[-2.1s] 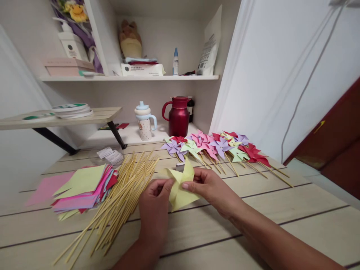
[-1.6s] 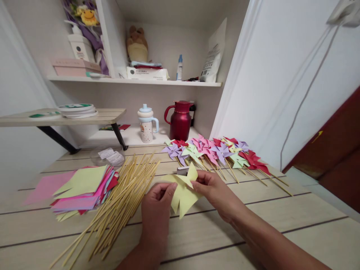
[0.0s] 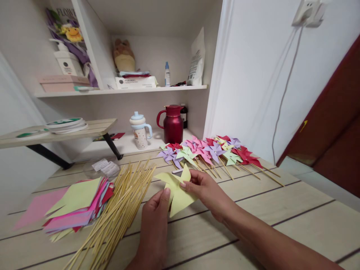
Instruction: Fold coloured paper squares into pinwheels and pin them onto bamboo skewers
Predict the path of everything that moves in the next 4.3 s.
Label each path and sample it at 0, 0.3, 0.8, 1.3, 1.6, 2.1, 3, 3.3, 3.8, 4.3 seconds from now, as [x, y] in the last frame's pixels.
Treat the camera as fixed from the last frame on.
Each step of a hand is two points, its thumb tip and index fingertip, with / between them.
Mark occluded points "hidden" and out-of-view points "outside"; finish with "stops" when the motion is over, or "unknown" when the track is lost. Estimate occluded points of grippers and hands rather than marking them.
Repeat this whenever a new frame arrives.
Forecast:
yellow paper pinwheel: [177, 190] [177, 190] [177, 195] [174, 196] [169, 193] [170, 192] [173, 196] [173, 194] [172, 193] [176, 195]
left hand: [172, 188]/[179, 194] [174, 188]/[180, 188] [173, 190]/[174, 189] [174, 191]/[174, 190] [164, 188]/[168, 191] [168, 190]/[172, 190] [173, 192]/[176, 195] [171, 190]/[173, 190] [170, 191]/[171, 192] [175, 192]/[176, 196]
right hand: [180, 184]/[182, 185] [181, 185]/[183, 185] [178, 193]/[183, 193] [177, 184]/[178, 189] [180, 186]/[186, 178] [177, 189]/[176, 182] [177, 190]/[180, 195] [182, 180]/[185, 161] [174, 203]/[170, 186] [177, 195]/[178, 195]

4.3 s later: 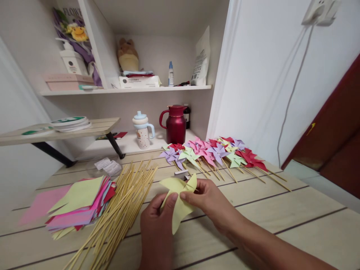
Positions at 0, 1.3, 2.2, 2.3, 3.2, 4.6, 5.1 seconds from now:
left hand: [177, 193]/[178, 197] [183, 193]/[182, 196] [179, 193]/[181, 198] [178, 192]/[179, 195] [179, 194]/[181, 201] [183, 195]/[188, 196] [184, 198]/[185, 197]
right hand: [180, 197]/[181, 197] [186, 198]/[186, 197] [183, 199]/[180, 192] [186, 182]/[180, 179] [189, 175]/[182, 177] [180, 196]/[181, 192] [178, 193]/[179, 192]

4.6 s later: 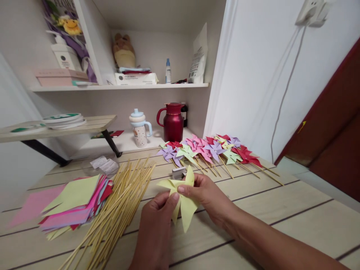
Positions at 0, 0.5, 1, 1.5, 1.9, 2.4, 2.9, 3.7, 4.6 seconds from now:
yellow paper pinwheel: [181, 194] [181, 195] [167, 188] [167, 186] [169, 187] [172, 186] [173, 186] [167, 185] [176, 189]
left hand: [181, 191]/[186, 192] [182, 194]/[183, 193] [167, 185]/[170, 182] [165, 184]/[171, 181] [166, 186]/[170, 183] [173, 190]/[173, 186] [176, 189]/[176, 190] [170, 186]/[169, 187] [177, 191]/[179, 188]
right hand: [178, 192]/[179, 188] [176, 189]/[177, 189] [180, 187]/[181, 167] [176, 198]/[174, 202] [175, 195]/[177, 200] [177, 192]/[181, 195] [176, 191]/[183, 196] [181, 183]/[179, 163] [178, 193]/[179, 191]

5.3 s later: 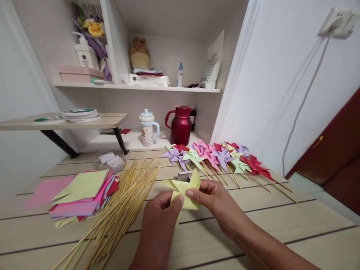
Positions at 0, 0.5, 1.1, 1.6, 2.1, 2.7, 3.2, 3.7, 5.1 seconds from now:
yellow paper pinwheel: [184, 192] [183, 193] [183, 192] [186, 190] [194, 181] [188, 189] [186, 190] [184, 191] [164, 181]
left hand: [185, 196]/[188, 202] [185, 197]/[188, 201] [181, 196]/[185, 201] [185, 193]/[184, 197] [182, 187]/[173, 178] [188, 194]/[185, 195] [185, 193]/[185, 196] [184, 194]/[186, 195] [163, 184]/[163, 184]
right hand: [186, 194]/[180, 192] [186, 192]/[184, 195] [187, 193]/[182, 192] [188, 192]/[188, 190] [195, 179]/[195, 180] [189, 189]/[190, 187] [188, 192]/[189, 190] [185, 191]/[184, 191] [194, 198]/[190, 200]

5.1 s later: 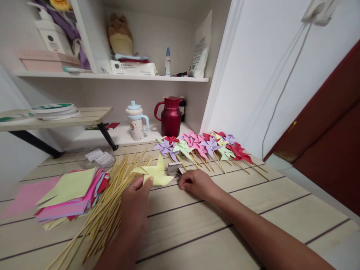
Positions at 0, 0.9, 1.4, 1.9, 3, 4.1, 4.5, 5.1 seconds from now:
right hand: [184, 187]/[180, 189] [181, 195]/[181, 197] [181, 190]/[177, 191] [180, 186]/[177, 186] [181, 207]/[184, 201] [181, 201]/[175, 198] [181, 193]/[179, 195] [191, 205]/[188, 208]

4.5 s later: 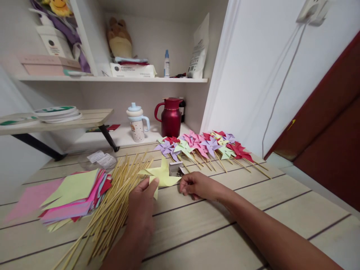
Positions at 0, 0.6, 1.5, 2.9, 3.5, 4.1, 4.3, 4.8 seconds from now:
small metal thumbtack: hidden hidden [182, 203] [188, 208] [192, 206] [190, 203] stops
right hand: [183, 193]/[181, 195] [194, 205]/[191, 207] [186, 203]/[178, 203] [191, 210]/[189, 211] [197, 209]/[195, 208] [195, 207]/[192, 202] [195, 206]/[192, 202] [195, 211]/[186, 201]

